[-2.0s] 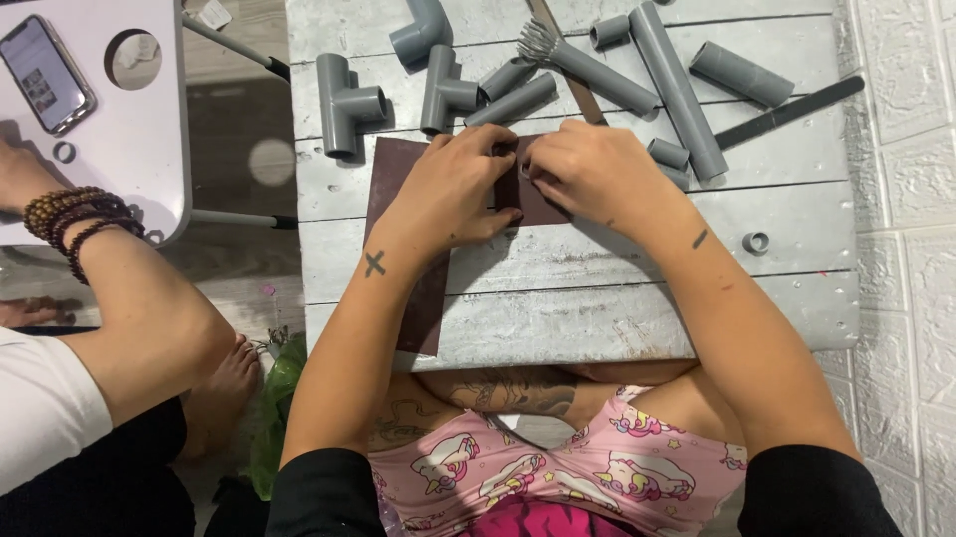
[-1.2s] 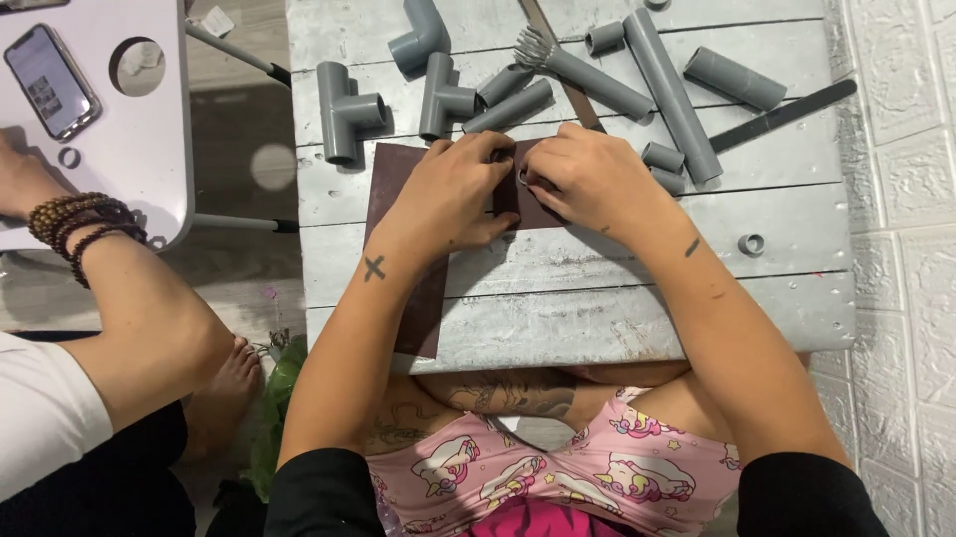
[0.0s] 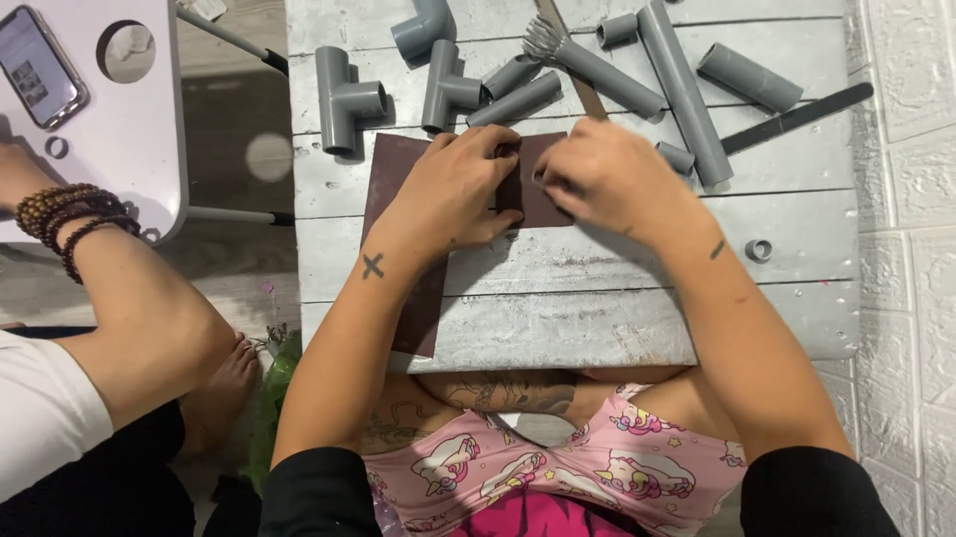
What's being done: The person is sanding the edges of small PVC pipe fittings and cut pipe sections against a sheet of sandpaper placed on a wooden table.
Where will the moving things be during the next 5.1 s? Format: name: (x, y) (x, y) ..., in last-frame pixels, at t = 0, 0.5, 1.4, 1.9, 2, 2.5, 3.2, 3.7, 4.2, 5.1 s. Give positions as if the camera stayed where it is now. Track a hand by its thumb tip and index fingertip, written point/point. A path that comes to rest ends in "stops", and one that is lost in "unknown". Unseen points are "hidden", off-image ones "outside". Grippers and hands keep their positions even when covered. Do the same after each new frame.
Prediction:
small gray PVC ring: (539, 176) (539, 162) (548, 194) (539, 155) (541, 156) (546, 162) (536, 194) (528, 192) (536, 183) (538, 187)
left hand: (507, 220)/(514, 164) (508, 220)/(516, 163) (537, 165)/(555, 126) (548, 172)/(548, 139) (544, 173)/(547, 142) (527, 173)/(542, 161) (507, 218)/(516, 181) (503, 213)/(515, 185) (531, 190)/(540, 170) (508, 163)/(522, 143)
right hand: (555, 185)/(562, 177) (550, 173)/(556, 162) (556, 212)/(571, 203) (553, 155)/(548, 155) (557, 153)/(549, 155) (552, 166)/(556, 159) (542, 194)/(545, 184) (532, 201)/(538, 195) (542, 191)/(536, 187) (550, 201)/(544, 182)

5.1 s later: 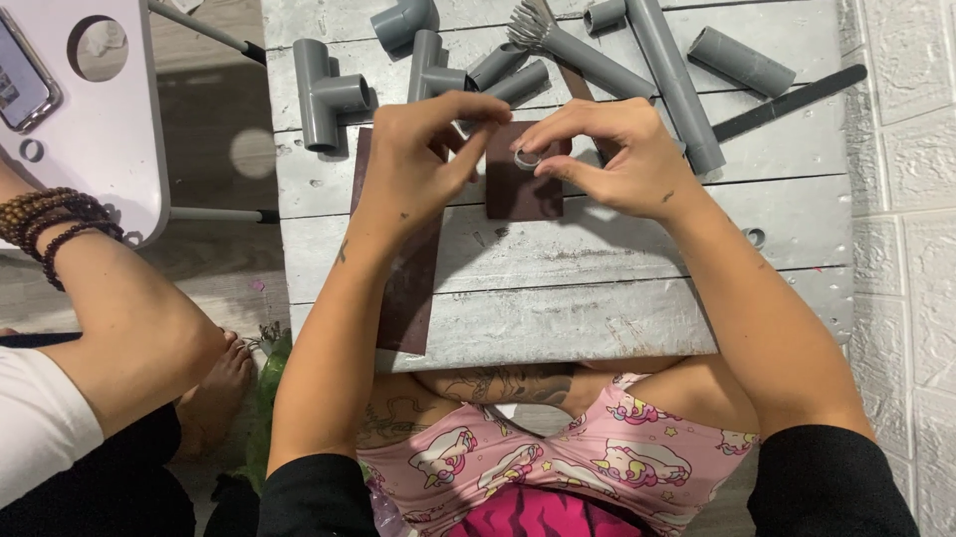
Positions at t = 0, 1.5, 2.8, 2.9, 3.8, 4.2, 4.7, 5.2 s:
small gray PVC ring: (526, 158) (529, 166) (528, 170) (525, 172) (527, 176) (517, 186) (529, 166) (523, 171)
left hand: (493, 134)/(507, 111) (497, 198)/(504, 141) (565, 346)/(560, 335) (564, 325)/(563, 318) (494, 196)/(498, 138) (500, 194)/(498, 139) stops
right hand: (539, 172)/(532, 152) (537, 167)/(533, 167) (537, 170)/(528, 159) (536, 174)/(526, 161) (547, 180)/(534, 174) (532, 185)/(523, 181) (545, 165)/(535, 162) (529, 177)/(532, 168)

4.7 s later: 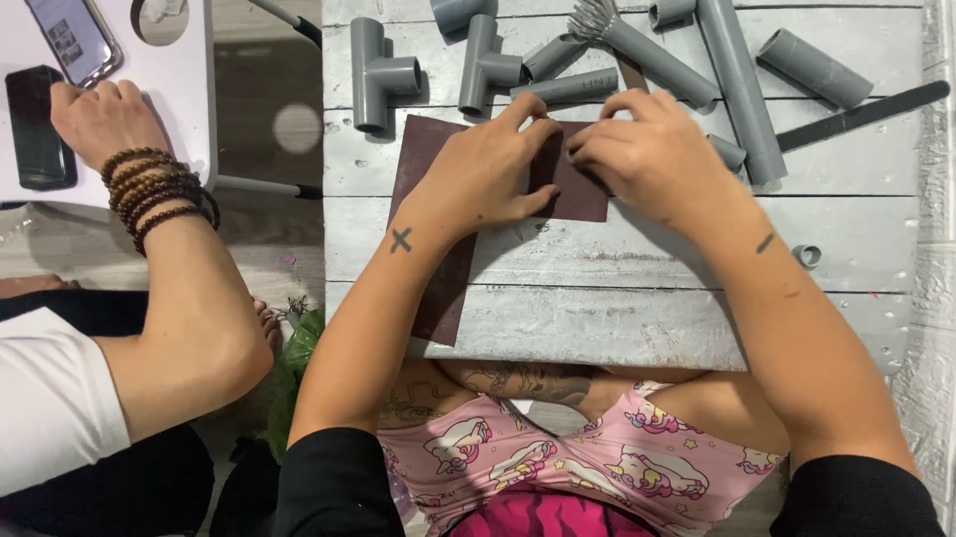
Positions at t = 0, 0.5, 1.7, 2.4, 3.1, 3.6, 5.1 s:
small gray PVC ring: (575, 158) (569, 163) hidden (566, 149) (583, 149) (572, 138) (568, 144)
left hand: (542, 187)/(544, 132) (543, 185)/(544, 130) (553, 163)/(549, 144) (557, 157)/(552, 148) (570, 176)/(582, 128) (568, 155)/(571, 119) (566, 161)/(581, 132)
right hand: (592, 159)/(582, 155) (574, 170)/(578, 160) (590, 170)/(562, 136) (578, 160)/(569, 131) (596, 148)/(590, 121) (600, 141)/(586, 116) (584, 155)/(579, 142)

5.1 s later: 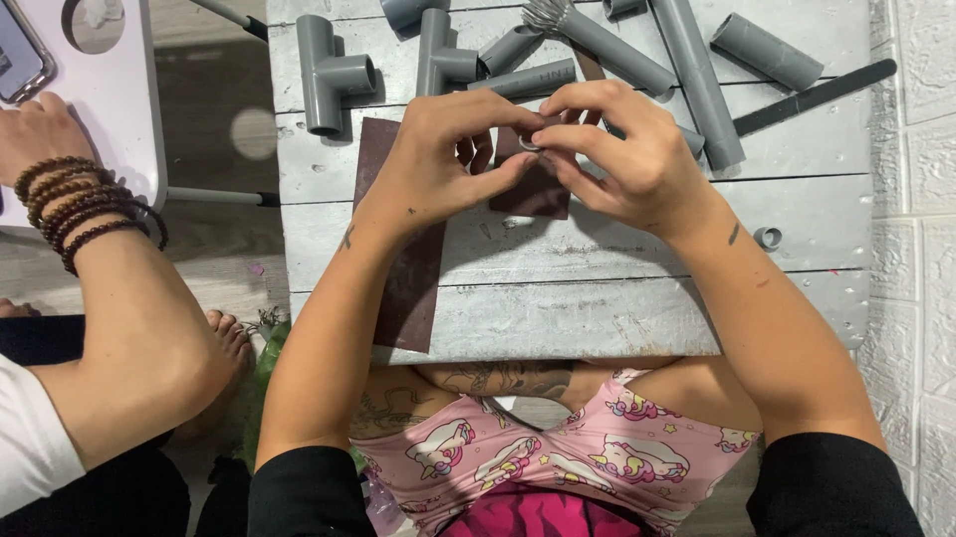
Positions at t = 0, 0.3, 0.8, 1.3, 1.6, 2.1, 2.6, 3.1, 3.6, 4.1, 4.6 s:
small gray PVC ring: (530, 142) (532, 147) (534, 143) (539, 148) (541, 162) (529, 178) (537, 171) (532, 170) (537, 172) (532, 162) (528, 169)
left hand: (529, 160)/(541, 129) (530, 163)/(541, 140) (530, 161)/(542, 124) (540, 165)/(540, 129) (498, 151)/(490, 146) (501, 189)/(503, 140) (501, 190)/(499, 140) (502, 188)/(499, 140) (503, 192)/(503, 128) stops
right hand: (547, 152)/(541, 139) (550, 158)/(535, 146) (551, 148)/(549, 139) (547, 144)/(544, 136) (554, 171)/(548, 152) (548, 181)/(529, 173) (549, 175)/(533, 158) (534, 180)/(536, 157) (553, 173)/(536, 163) (544, 160)/(533, 150) (539, 175)/(527, 164)

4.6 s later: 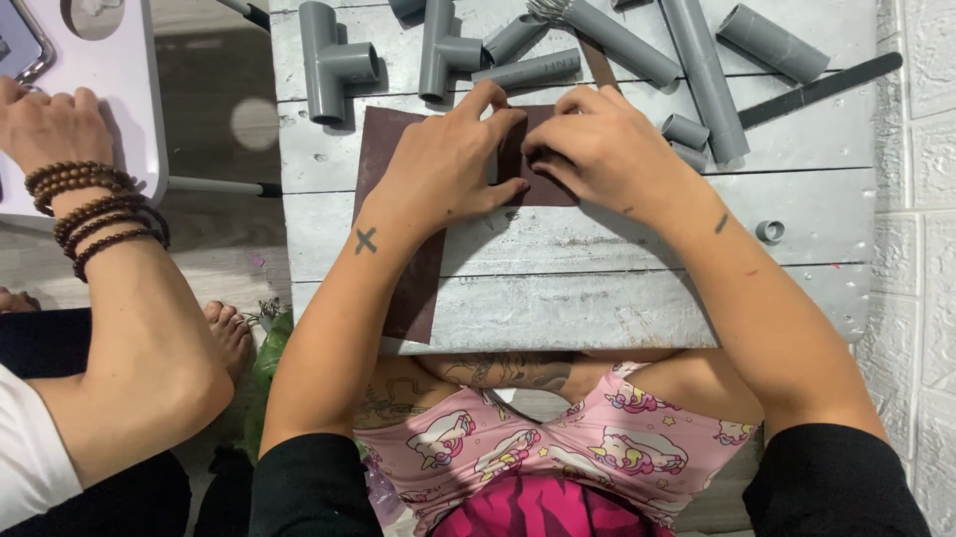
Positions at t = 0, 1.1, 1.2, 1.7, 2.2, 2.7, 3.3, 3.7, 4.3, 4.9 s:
small gray PVC ring: (533, 157) (543, 154) (541, 155) (545, 157) (551, 156) (529, 149) (529, 160) (542, 136) (550, 138) (551, 146)
right hand: (545, 163)/(533, 152) (562, 157)/(545, 142) (559, 163)/(542, 144) (556, 159)/(544, 148) (560, 157)/(555, 141) (542, 155)/(531, 138) (537, 164)/(528, 149) (553, 140)/(542, 123) (561, 146)/(548, 125) (563, 145)/(550, 135)

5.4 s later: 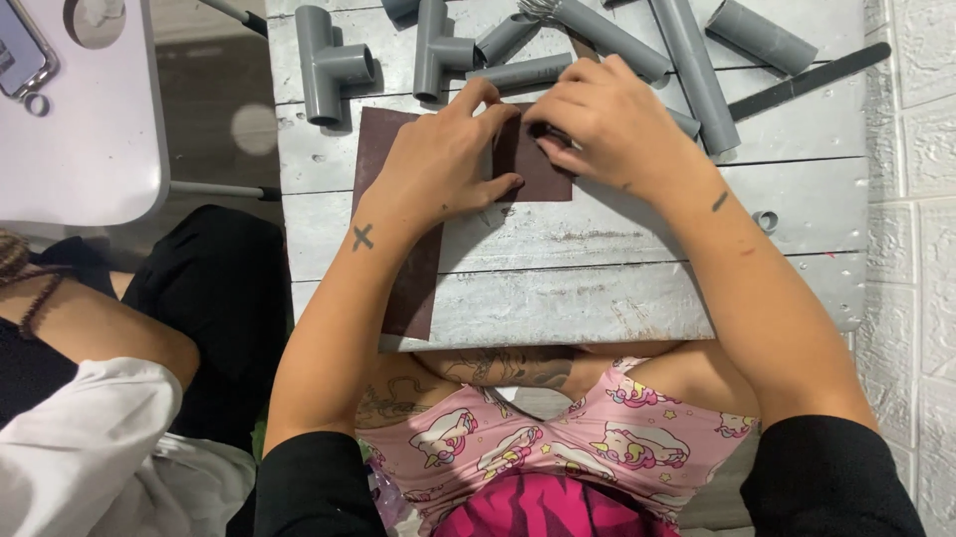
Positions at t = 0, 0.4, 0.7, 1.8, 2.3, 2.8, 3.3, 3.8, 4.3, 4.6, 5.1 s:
small gray PVC ring: (536, 131) (525, 159) (528, 152) (543, 150) (550, 153) (548, 156) (538, 143) (536, 148) (534, 143) (529, 135) (529, 132)
left hand: (506, 180)/(511, 113) (505, 178)/(506, 111) (503, 177)/(505, 113) (508, 165)/(509, 102) (531, 147)/(521, 144) (528, 171)/(526, 151) (499, 136)/(515, 111) (504, 168)/(502, 122) stops
right hand: (548, 137)/(533, 116) (538, 161)/(522, 145) (542, 162)/(524, 142) (558, 168)/(537, 124) (565, 171)/(551, 116) (566, 169)/(555, 120) (553, 154)/(536, 141) (547, 154)/(535, 144) (550, 159)/(534, 150) (541, 149)/(528, 139) (539, 143)/(525, 138)

